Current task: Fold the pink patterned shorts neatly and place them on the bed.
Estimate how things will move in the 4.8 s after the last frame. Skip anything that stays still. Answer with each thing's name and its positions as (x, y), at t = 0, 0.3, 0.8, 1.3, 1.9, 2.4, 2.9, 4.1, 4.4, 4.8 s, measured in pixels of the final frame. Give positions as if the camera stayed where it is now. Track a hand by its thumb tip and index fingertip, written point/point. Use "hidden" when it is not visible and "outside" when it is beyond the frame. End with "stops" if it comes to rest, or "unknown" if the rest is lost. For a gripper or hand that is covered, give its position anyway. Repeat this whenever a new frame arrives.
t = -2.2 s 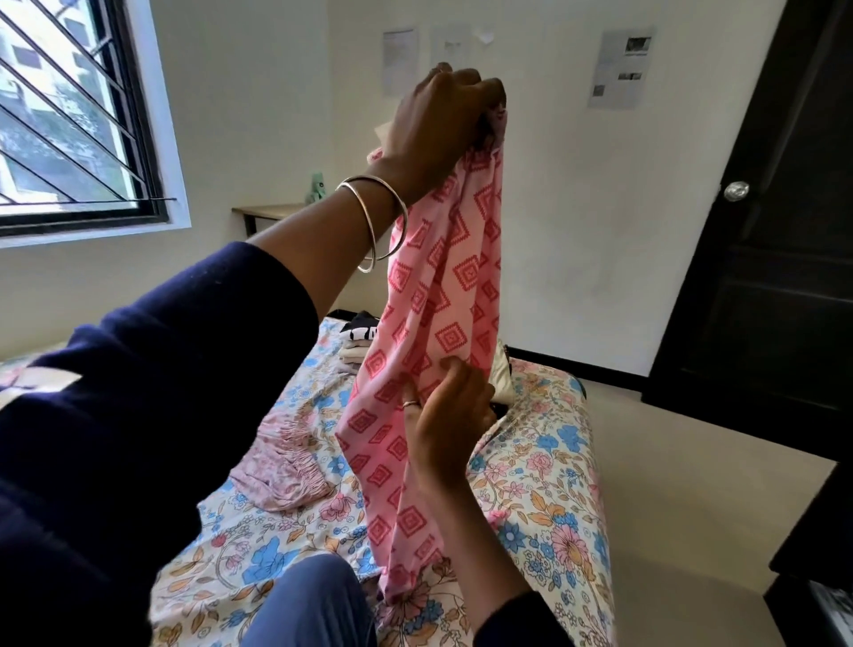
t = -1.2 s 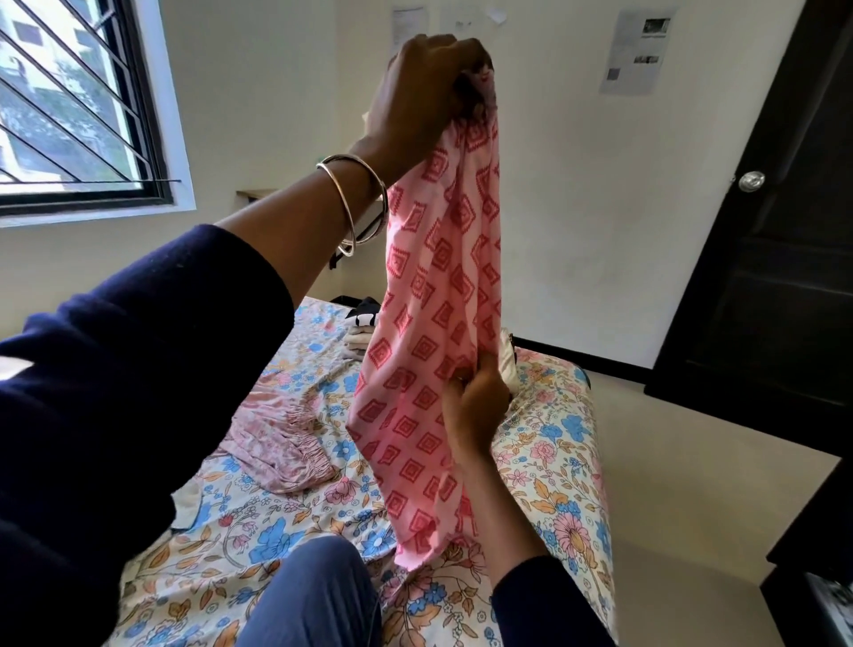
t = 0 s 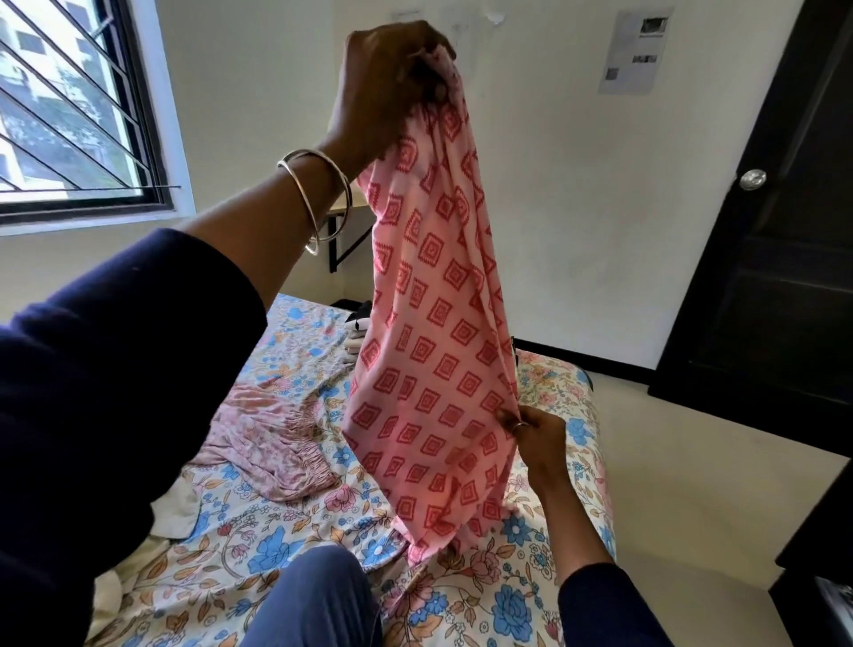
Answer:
pink diamond-patterned shorts: (433, 320) (505, 318) (451, 407) (409, 475) (397, 486) (402, 482) (402, 485) (502, 496) (491, 498) (509, 495)
left hand: (426, 63)/(438, 57) (400, 148)/(409, 136) unknown
right hand: (498, 416)/(498, 406) (638, 355)/(644, 353) unknown

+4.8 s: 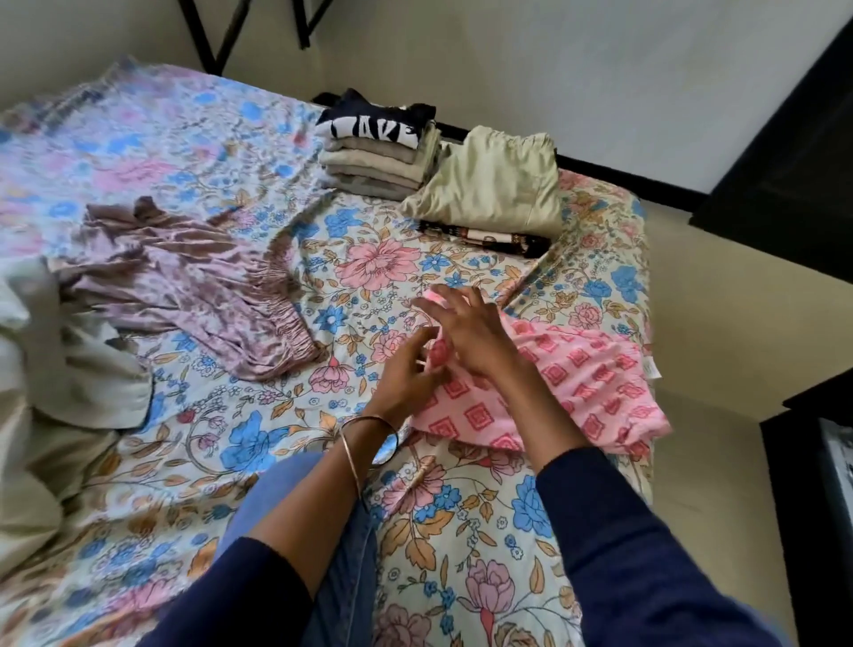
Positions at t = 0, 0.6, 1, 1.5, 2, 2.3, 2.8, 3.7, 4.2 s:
pink diamond-patterned shorts: (540, 383) (500, 307) (511, 157) (483, 240) (506, 421) (485, 464) (474, 363) (480, 375) (469, 420)
left hand: (442, 369)/(444, 337) (442, 243)/(434, 247) (443, 28)/outside (432, 51)/(435, 28) (401, 411)/(416, 407) (394, 469)/(405, 464) (441, 320)/(429, 290) (461, 394)/(463, 426) (443, 385)/(448, 376)
right hand: (444, 345)/(416, 304) (580, 198)/(566, 189) (707, 55)/(675, 30) (688, 83)/(662, 75) (626, 429)/(596, 424) (575, 484)/(566, 470) (497, 333)/(514, 302) (469, 390)/(471, 365) (512, 359)/(513, 355)

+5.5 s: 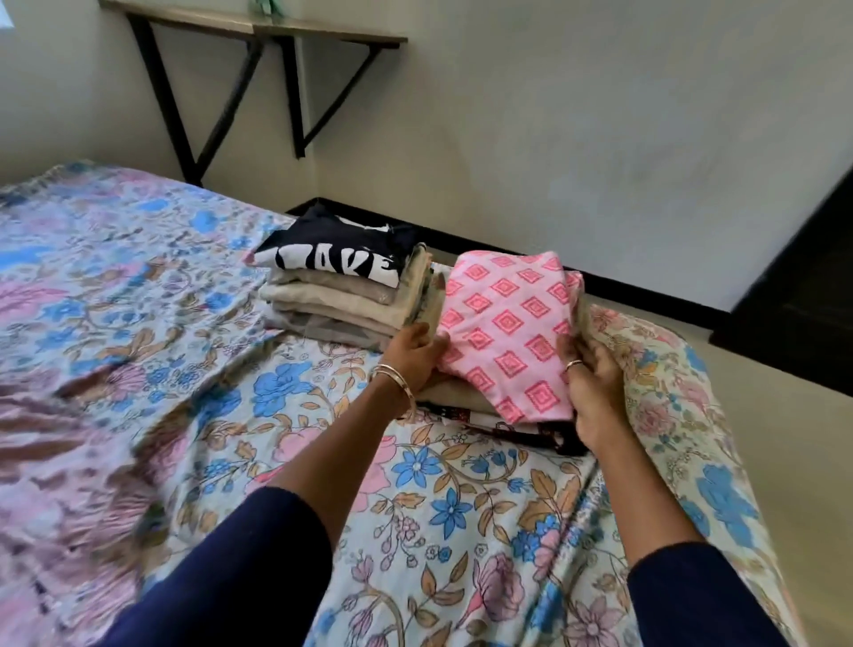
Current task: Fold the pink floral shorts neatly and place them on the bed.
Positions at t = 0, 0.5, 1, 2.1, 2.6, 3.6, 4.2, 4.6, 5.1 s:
pale pink floral shorts: (53, 520) outside outside hidden hidden hidden hidden hidden hidden
left hand: (452, 345)/(432, 335) (60, 549)/(92, 528) outside unknown
right hand: (561, 337)/(569, 333) (284, 531)/(301, 502) (61, 640)/(88, 594) unknown

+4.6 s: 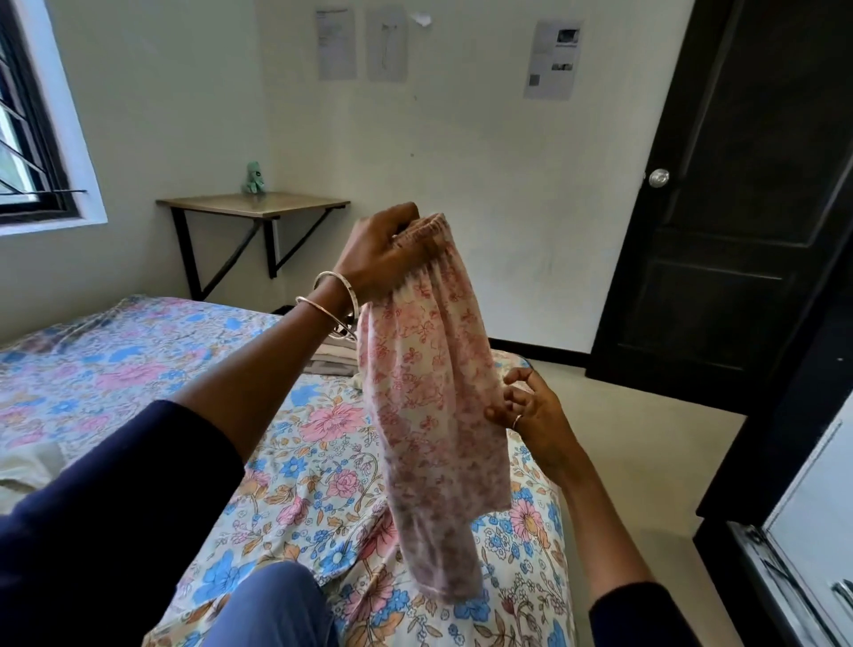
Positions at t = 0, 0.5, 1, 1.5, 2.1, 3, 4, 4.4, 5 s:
pale pink floral shorts: (437, 400) (416, 348) (448, 414) (396, 468) (379, 470) (395, 471) (442, 488) (438, 490) (434, 488)
left hand: (439, 238)/(421, 250) (455, 232)/(446, 217) (342, 291)/(334, 306) (305, 461)/(276, 463) (275, 478)/(285, 460) (319, 444)/(304, 409) (403, 516)/(392, 483) (418, 525)/(407, 482) (416, 511)/(385, 466)
right hand: (481, 412)/(500, 390) (460, 461)/(460, 456) (569, 383)/(559, 380) (444, 480)/(448, 469) (382, 496)/(395, 473) (364, 448)/(364, 452) (490, 485)/(487, 471) (479, 474)/(485, 469) (463, 499)/(486, 477)

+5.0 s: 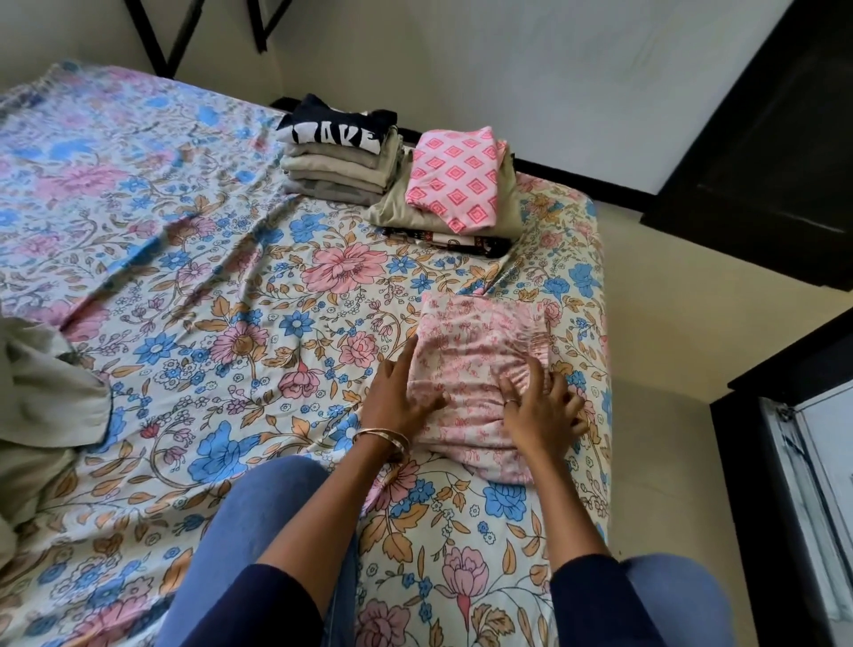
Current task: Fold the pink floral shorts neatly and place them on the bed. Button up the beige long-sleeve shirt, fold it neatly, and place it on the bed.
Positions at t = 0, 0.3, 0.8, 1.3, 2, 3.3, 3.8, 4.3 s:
pale pink floral shorts: (480, 383) (482, 381) (490, 390) (486, 184) (463, 178) (461, 168) stops
beige long-sleeve shirt: (37, 407) (37, 407) (37, 407) hidden hidden outside (25, 358) (180, 443)
left hand: (448, 393)/(411, 334) (447, 393)/(427, 391) (445, 399)/(437, 369) (440, 146)/(447, 126) (419, 191)/(412, 182) outside outside (230, 278)/(232, 274)
right hand: (505, 379)/(536, 355) (525, 396)/(555, 415) (537, 421)/(532, 415) (539, 146)/(526, 150) (506, 197)/(507, 191) outside (160, 194)/(137, 184) (315, 294)/(318, 257)

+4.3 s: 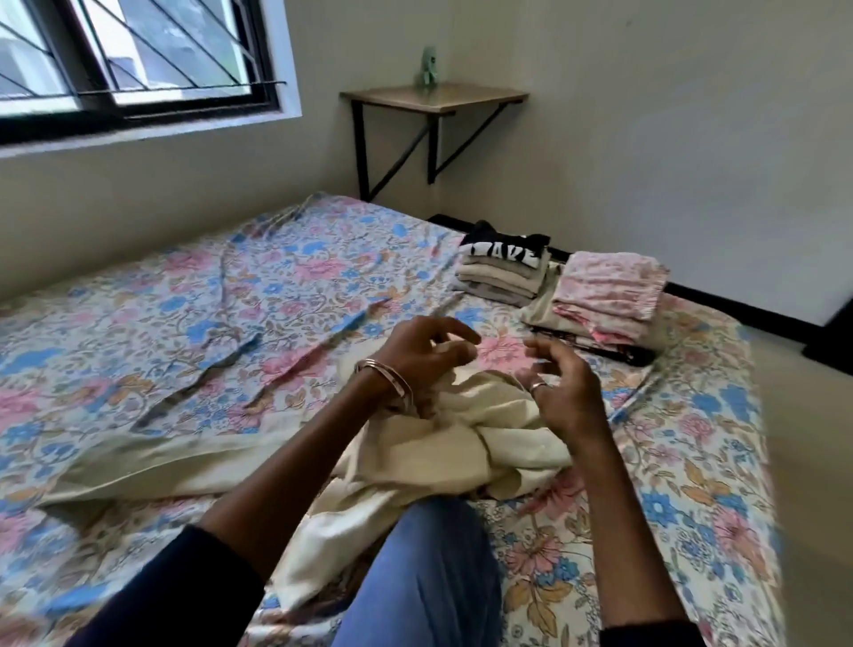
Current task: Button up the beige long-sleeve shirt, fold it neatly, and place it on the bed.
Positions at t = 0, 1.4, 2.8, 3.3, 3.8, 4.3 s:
beige long-sleeve shirt: (407, 460) (488, 441) (426, 447) stops
left hand: (476, 349)/(475, 347) (496, 375)/(478, 352) (592, 504)/(609, 470) (586, 490)/(583, 489) (589, 500)/(579, 488) (588, 497)/(577, 489)
right hand: (518, 370)/(523, 344) (695, 441)/(703, 435) (600, 517)/(613, 502) (610, 517)/(633, 491) (597, 516)/(625, 487) (593, 515)/(624, 481)

